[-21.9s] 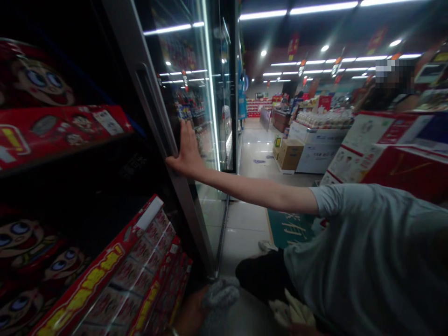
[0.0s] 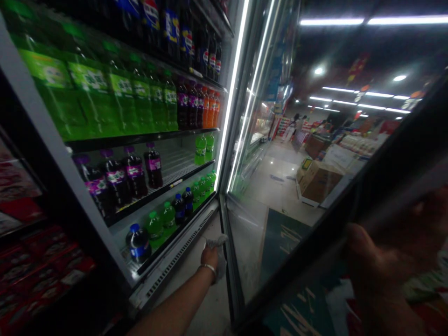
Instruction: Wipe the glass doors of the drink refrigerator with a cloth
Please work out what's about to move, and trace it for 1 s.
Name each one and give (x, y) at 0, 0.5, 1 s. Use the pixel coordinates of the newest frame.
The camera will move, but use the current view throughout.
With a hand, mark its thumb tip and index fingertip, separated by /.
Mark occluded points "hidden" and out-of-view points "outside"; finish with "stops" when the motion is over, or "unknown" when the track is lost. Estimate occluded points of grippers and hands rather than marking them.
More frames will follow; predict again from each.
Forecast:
gray cloth: (216, 252) (228, 229) (241, 202)
glass refrigerator door: (294, 168) (298, 161) (300, 145)
right hand: (348, 221)/(439, 184) (316, 224)/(424, 193) (306, 221)/(413, 196)

